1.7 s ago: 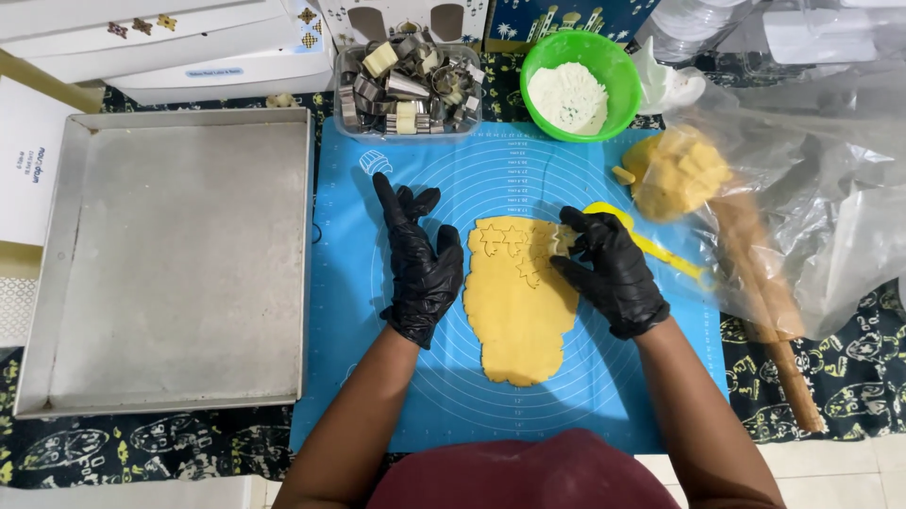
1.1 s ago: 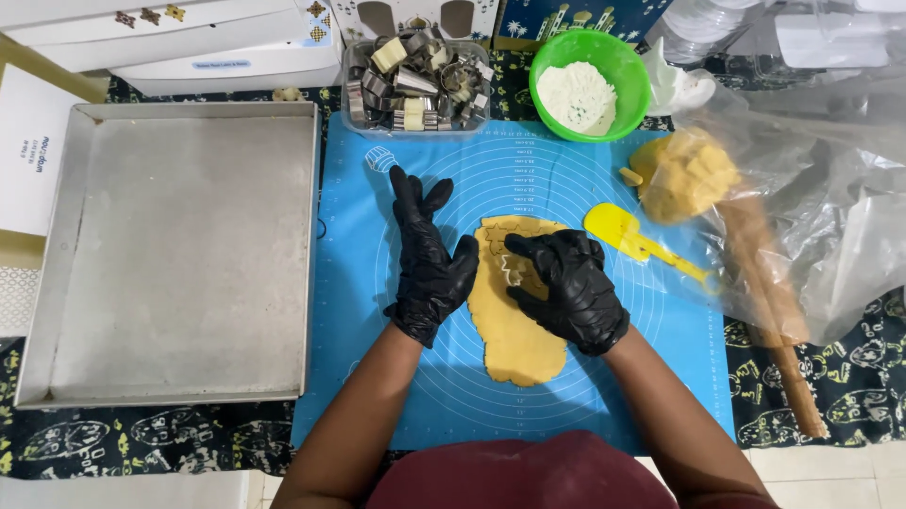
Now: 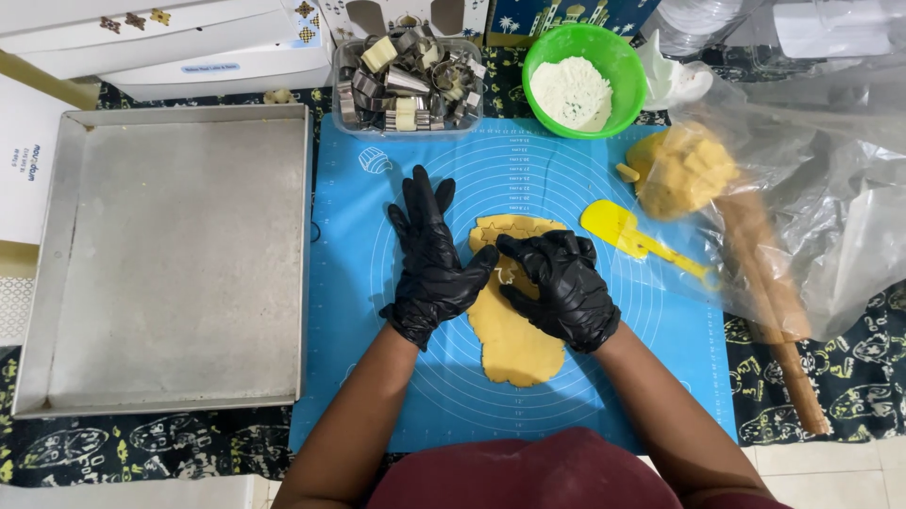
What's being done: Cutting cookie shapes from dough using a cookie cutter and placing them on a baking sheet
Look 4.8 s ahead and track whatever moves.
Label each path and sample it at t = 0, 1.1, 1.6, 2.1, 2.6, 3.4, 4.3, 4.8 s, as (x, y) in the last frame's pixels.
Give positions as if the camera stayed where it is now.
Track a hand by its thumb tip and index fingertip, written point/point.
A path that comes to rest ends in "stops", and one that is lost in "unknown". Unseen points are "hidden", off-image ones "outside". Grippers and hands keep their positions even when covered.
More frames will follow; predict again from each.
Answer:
left hand: (497, 253)/(431, 175) (479, 208)/(382, 172) (469, 217)/(378, 175) (458, 216)/(433, 192) (489, 249)/(453, 188) (487, 250)/(462, 187) (494, 249)/(454, 186) (506, 254)/(462, 191)
right hand: (495, 304)/(517, 227) (505, 329)/(492, 254) (501, 330)/(492, 260) (535, 261)/(538, 216) (519, 252)/(524, 209) (518, 246)/(529, 208) (518, 240)/(533, 206) (531, 254)/(549, 221)

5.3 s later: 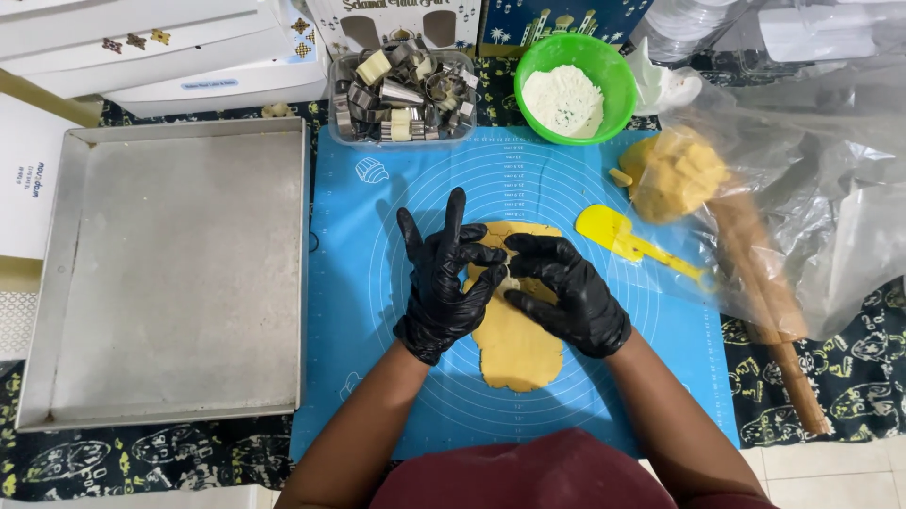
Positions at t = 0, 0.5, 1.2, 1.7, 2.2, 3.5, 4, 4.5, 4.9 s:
star-shaped metal cookie cutter: (510, 277) (497, 284) (482, 283) stops
left hand: (467, 246)/(402, 191) (434, 223)/(365, 195) (439, 222)/(366, 190) (446, 223)/(371, 188) (465, 250)/(390, 177) (462, 211)/(389, 173) (481, 256)/(398, 181) (479, 257)/(405, 183) (483, 257)/(410, 183)
right hand: (510, 288)/(513, 240) (489, 293)/(498, 259) (469, 289)/(481, 256) (536, 248)/(551, 210) (524, 310)/(497, 284) (523, 298)/(508, 270) (525, 299)/(511, 274) (498, 302)/(482, 273) (499, 317)/(483, 289)

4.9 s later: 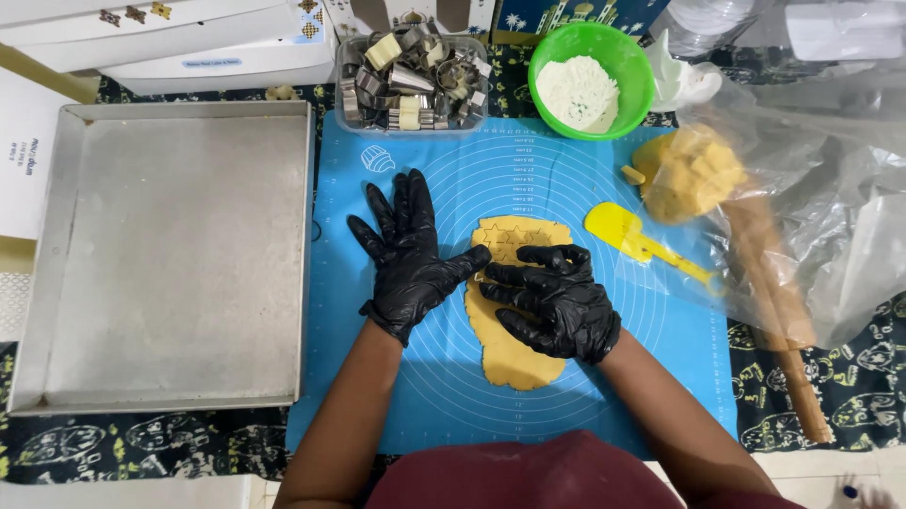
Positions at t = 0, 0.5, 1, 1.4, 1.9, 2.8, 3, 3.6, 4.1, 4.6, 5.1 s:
star-shaped metal cookie cutter: (483, 276) (486, 277) (482, 279) (485, 275) (484, 273) (613, 242) (635, 161) (602, 94) (582, 54) (506, 294) (479, 306)
left hand: (490, 254)/(418, 174) (446, 227)/(398, 184) (439, 216)/(396, 177) (432, 209)/(397, 176) (430, 208)/(401, 175) (432, 217)/(391, 181) (440, 218)/(368, 181) (433, 219)/(360, 181) (432, 218)/(359, 183) (444, 215)/(400, 181) (449, 214)/(391, 180)
right hand: (504, 315)/(488, 287) (522, 268)/(536, 237) (479, 307)/(481, 238) (474, 289)/(482, 245) (479, 286)/(486, 243) (616, 240)/(605, 218) (643, 150)/(626, 165) (561, 83)/(564, 54) (581, 68)/(585, 16) (497, 327)/(504, 264) (479, 323)/(485, 283)

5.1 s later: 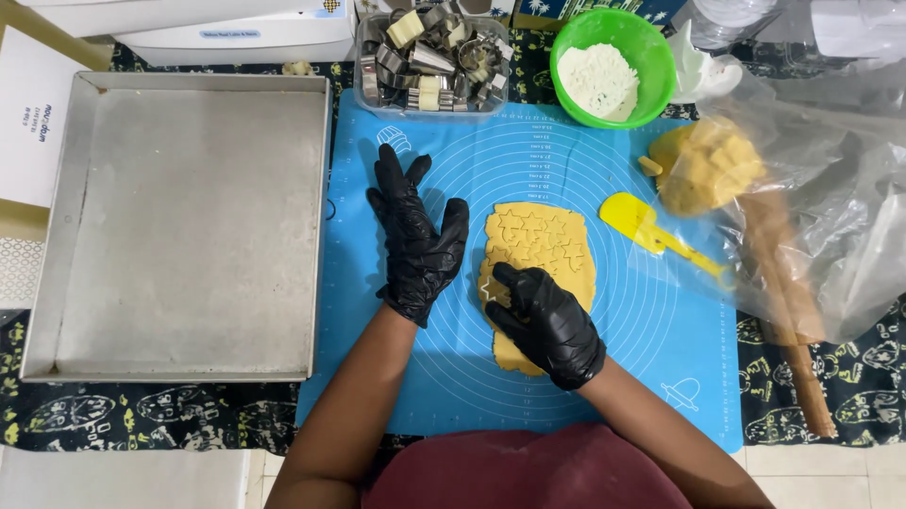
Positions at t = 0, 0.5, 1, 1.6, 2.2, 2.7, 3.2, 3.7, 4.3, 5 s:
star-shaped metal cookie cutter: (494, 288) (494, 288) (492, 289) (492, 289) (492, 289) (493, 288) (570, 271) (525, 289) (517, 290) (516, 290)
right hand: (492, 306)/(500, 266) (495, 306)/(502, 268) (488, 307)/(495, 270) (488, 307)/(497, 278) (487, 305)/(495, 275) (491, 306)/(499, 265) (558, 286)/(582, 239) (518, 307)/(529, 266) (517, 306)/(523, 268) (514, 306)/(519, 271)

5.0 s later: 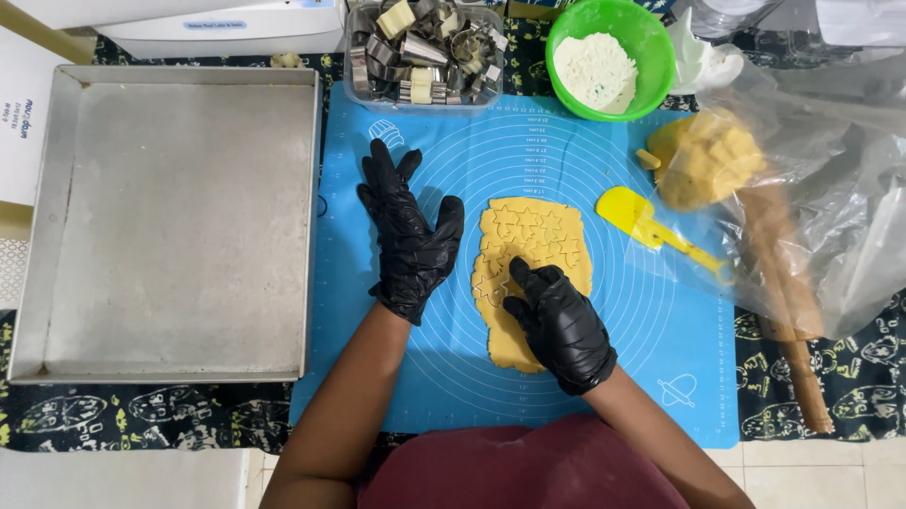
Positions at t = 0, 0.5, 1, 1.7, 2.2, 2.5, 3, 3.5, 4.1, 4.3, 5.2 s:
star-shaped metal cookie cutter: (510, 287) (509, 286) (509, 287) (512, 286) (651, 206) (655, 73) (636, 100) (615, 131) (540, 285) stops
left hand: (460, 203)/(407, 153) (464, 201)/(403, 154) (462, 205)/(406, 153) (463, 205)/(412, 154) (450, 201)/(377, 151) (451, 202)/(377, 150) (448, 204)/(375, 151) (449, 202)/(377, 149) (463, 203)/(401, 154) stops
right hand: (508, 303)/(513, 268) (509, 300)/(513, 267) (506, 306)/(514, 263) (507, 302)/(516, 260) (644, 227)/(660, 175) (645, 92)/(666, 52) (580, 62)/(583, 36) (620, 145)/(633, 100) (534, 298)/(546, 256) (531, 300)/(539, 256) (533, 299)/(544, 264)

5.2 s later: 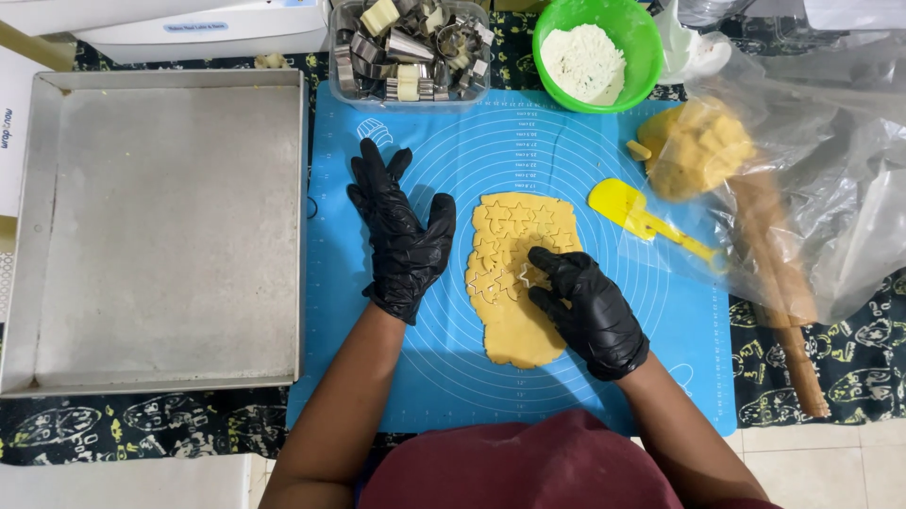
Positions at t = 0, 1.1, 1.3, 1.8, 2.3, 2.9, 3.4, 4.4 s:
star-shaped metal cookie cutter: (534, 277) (531, 278) (531, 278) (545, 269) (583, 274) (561, 276) stops
right hand: (529, 295)/(538, 260) (522, 294)/(532, 260) (525, 293)/(531, 263) (535, 289)/(546, 242) (574, 287)/(592, 244) (553, 292)/(567, 257) stops

